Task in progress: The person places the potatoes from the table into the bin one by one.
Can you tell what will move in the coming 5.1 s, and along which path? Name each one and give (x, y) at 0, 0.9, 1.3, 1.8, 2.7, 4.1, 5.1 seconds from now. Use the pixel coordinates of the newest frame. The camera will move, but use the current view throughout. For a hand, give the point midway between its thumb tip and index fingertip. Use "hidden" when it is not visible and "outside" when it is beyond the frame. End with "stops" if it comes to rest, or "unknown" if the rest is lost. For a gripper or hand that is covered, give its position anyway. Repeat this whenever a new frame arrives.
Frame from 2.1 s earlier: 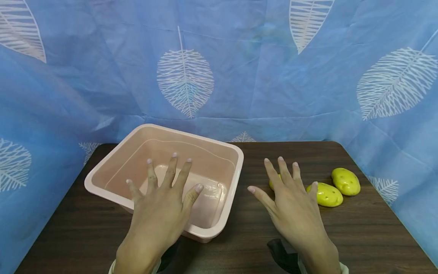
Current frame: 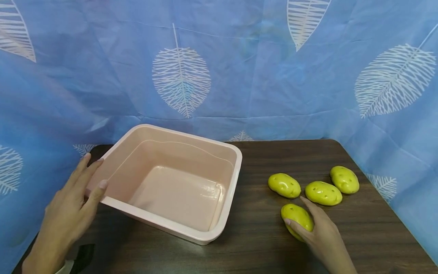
yellow potato: (297, 221) (296, 220) (295, 219) (293, 218) (295, 204) (245, 159) (175, 141)
left hand: (109, 169) (103, 175) stops
right hand: (298, 207) (294, 214) (292, 215) (290, 213) (292, 199) (242, 158) (172, 143)

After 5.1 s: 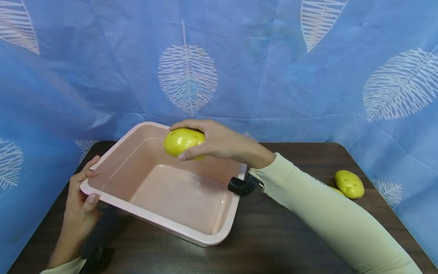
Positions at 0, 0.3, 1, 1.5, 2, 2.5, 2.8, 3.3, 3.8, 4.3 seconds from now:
yellow potato: (186, 144) (166, 145) (140, 166) (135, 174) (216, 185) stops
right hand: (179, 144) (159, 145) (133, 170) (129, 178) (129, 168) (127, 163) (144, 157) (190, 159) (236, 157) (275, 159)

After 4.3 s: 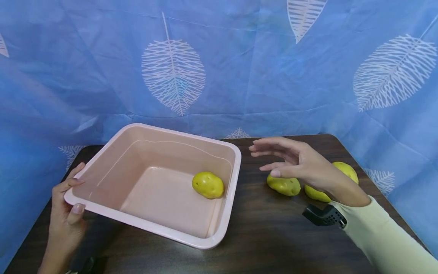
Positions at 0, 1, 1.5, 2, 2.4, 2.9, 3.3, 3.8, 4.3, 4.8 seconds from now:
yellow potato: (283, 183) (283, 183) (283, 183) (283, 183) (277, 183) (275, 182) (272, 181) (275, 173) (273, 163) (250, 147)
right hand: (266, 155) (288, 166) (283, 172) (280, 177) (277, 181) (274, 179) (271, 176) (274, 166) (274, 154) (255, 139)

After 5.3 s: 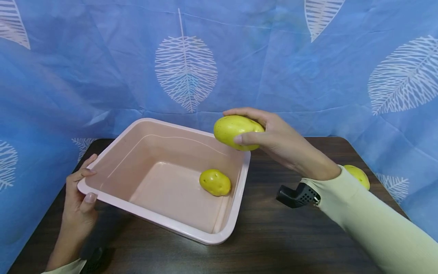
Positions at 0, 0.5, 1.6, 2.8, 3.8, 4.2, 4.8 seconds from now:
yellow potato: (240, 132) (206, 126) (154, 136) (149, 155) (140, 200) stops
right hand: (235, 127) (199, 120) (148, 132) (143, 140) (162, 138) (210, 136) (292, 142)

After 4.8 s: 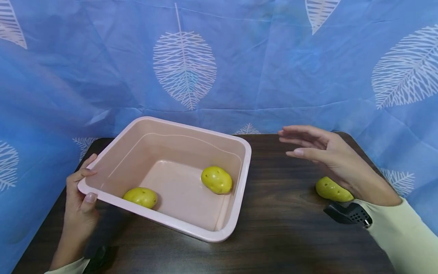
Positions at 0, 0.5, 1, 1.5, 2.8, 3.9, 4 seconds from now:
yellow potato: (334, 190) (334, 190) (334, 190) (332, 187) (328, 184) (296, 157) (290, 153)
right hand: (293, 139) (324, 155) (332, 172) (328, 182) (325, 179) (293, 149) (287, 145)

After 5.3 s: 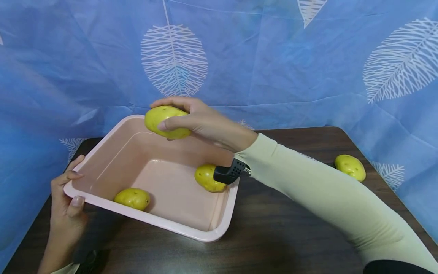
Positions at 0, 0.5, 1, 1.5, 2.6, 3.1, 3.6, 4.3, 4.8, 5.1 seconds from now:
yellow potato: (168, 123) (145, 134) (133, 151) (139, 152) (169, 178) stops
right hand: (160, 116) (135, 130) (124, 151) (129, 152) (130, 147) (158, 126) (217, 120) (320, 127) (348, 146) (347, 152)

